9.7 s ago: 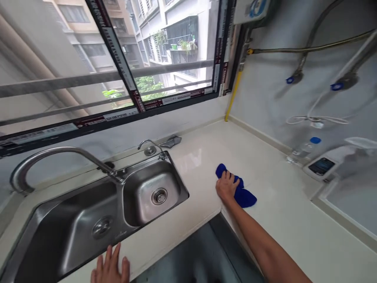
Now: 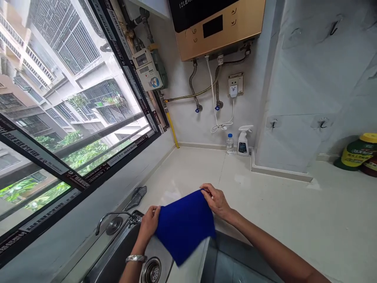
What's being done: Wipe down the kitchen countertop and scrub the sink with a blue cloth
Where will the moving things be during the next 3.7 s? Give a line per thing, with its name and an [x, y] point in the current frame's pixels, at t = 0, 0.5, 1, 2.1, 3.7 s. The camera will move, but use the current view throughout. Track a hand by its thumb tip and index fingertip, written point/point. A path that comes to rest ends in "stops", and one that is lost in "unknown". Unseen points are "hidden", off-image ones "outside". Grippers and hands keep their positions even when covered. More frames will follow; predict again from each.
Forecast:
blue cloth: [186, 225] [182, 217] [184, 217] [203, 217] [174, 195]
left hand: [158, 205]/[158, 211] [162, 225]/[161, 223] [162, 222]/[159, 217] [220, 222]/[208, 209] [185, 196]/[178, 189]
right hand: [202, 191]/[200, 189] [211, 214]/[205, 211] [206, 199]/[203, 191] [223, 226]/[215, 216] [233, 204]/[234, 208]

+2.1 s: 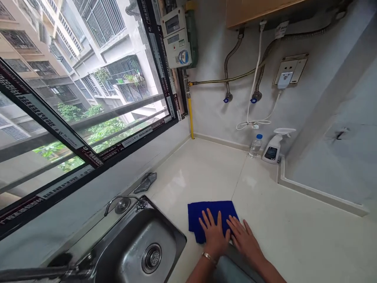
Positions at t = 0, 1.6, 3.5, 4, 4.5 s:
blue cloth: [212, 219] [183, 188] [180, 156] [203, 147] [241, 166]
left hand: [231, 231]/[219, 212] [195, 191]/[188, 182] [191, 152]/[184, 152] [214, 146]/[208, 145] [254, 175]/[250, 165]
right hand: [233, 234]/[225, 221] [249, 214]/[249, 218] unknown

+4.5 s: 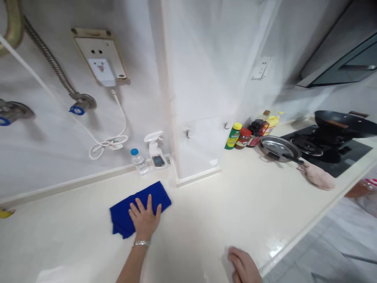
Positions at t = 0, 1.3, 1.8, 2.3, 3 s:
blue cloth: [140, 208] outside outside [74, 247] [198, 235]
left hand: [158, 206]/[149, 196] outside/[181, 277] outside [98, 227]/[79, 238] [213, 242]/[208, 224]

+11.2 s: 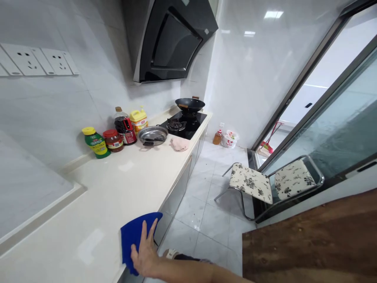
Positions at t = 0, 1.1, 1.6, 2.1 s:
blue cloth: [139, 238] [178, 168] [114, 220] [107, 278]
right hand: [133, 251]/[144, 223] [171, 169]/[177, 163] [97, 244]/[101, 221] outside

